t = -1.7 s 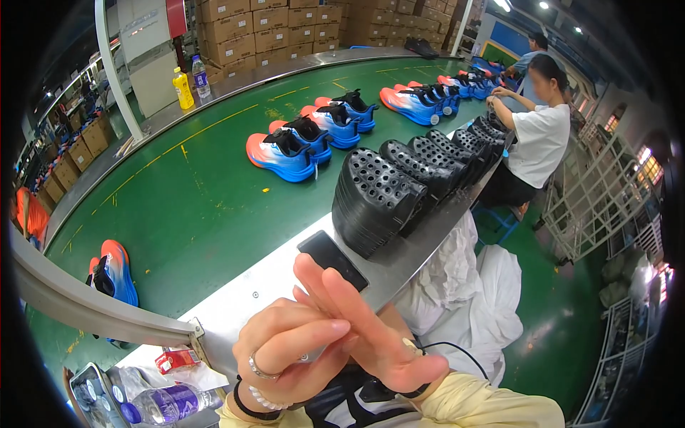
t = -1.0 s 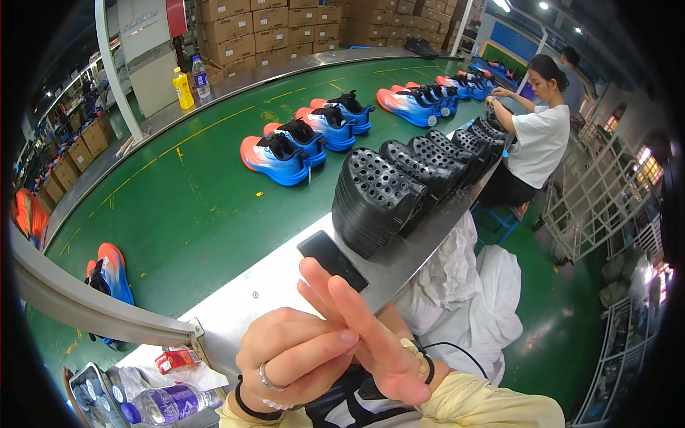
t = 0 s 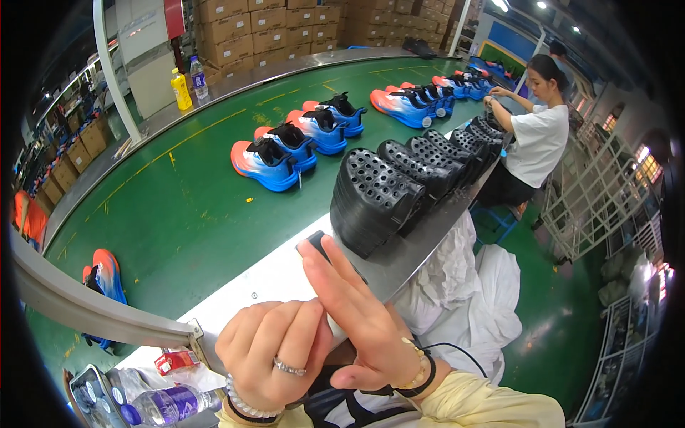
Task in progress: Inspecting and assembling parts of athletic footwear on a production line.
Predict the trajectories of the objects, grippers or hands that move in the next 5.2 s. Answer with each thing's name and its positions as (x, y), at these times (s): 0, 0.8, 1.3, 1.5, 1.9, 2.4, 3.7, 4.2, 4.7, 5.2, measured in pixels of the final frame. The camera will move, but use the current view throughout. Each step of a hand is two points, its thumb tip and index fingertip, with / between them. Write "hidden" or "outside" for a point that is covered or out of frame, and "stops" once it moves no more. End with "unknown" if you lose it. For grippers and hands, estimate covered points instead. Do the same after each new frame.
left hand: (314, 316)/(314, 305) (326, 318)/(321, 305) (330, 323)/(323, 311) (312, 322)/(305, 302) (318, 306)/(317, 294) (325, 301)/(324, 282) (337, 295)/(332, 280) (342, 302)/(337, 292) (337, 298)/(336, 291) (324, 298)/(324, 289)
right hand: (322, 386)/(312, 255) (404, 348)/(285, 274) (416, 354)/(293, 272) (343, 389)/(285, 283) (336, 382)/(299, 275) (368, 369)/(308, 275) (383, 346)/(324, 255) (446, 309)/(310, 254) (415, 343)/(321, 244) (348, 365)/(313, 252)

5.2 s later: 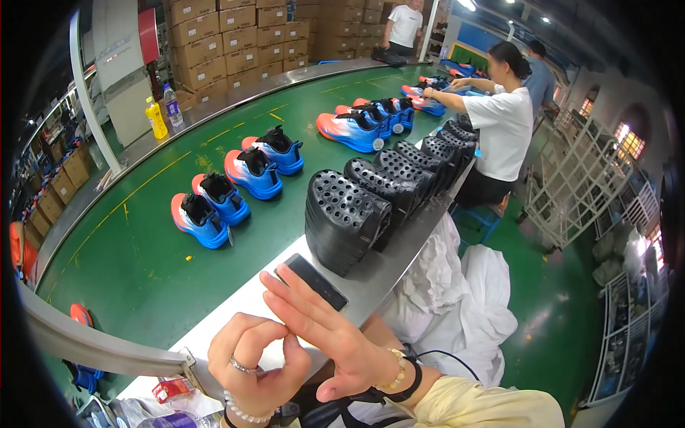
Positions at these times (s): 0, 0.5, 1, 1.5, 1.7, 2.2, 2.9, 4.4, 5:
left hand: (288, 337)/(283, 331) (296, 337)/(289, 332) (309, 328)/(298, 324) (312, 329)/(299, 321) (310, 329)/(297, 323) (311, 330)/(300, 326) (302, 345)/(291, 343) (300, 355)/(285, 346) (276, 355)/(272, 350)
right hand: (315, 408)/(266, 294) (365, 395)/(266, 282) (393, 385)/(279, 269) (390, 372)/(282, 267) unknown

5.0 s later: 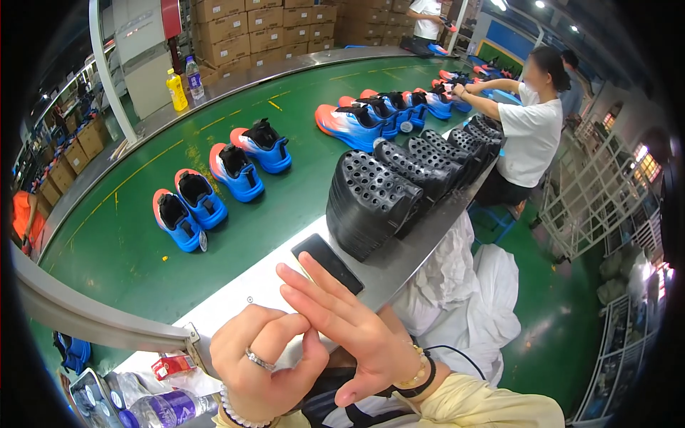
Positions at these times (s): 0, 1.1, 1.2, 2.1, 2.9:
left hand: (302, 333)/(301, 327) (323, 329)/(313, 320) (323, 328)/(314, 321) (334, 327)/(313, 327) (336, 325)/(320, 359)
right hand: (333, 412)/(286, 287) (421, 381)/(288, 270) (409, 394)/(293, 270) (430, 351)/(306, 250) (402, 398)/(305, 263)

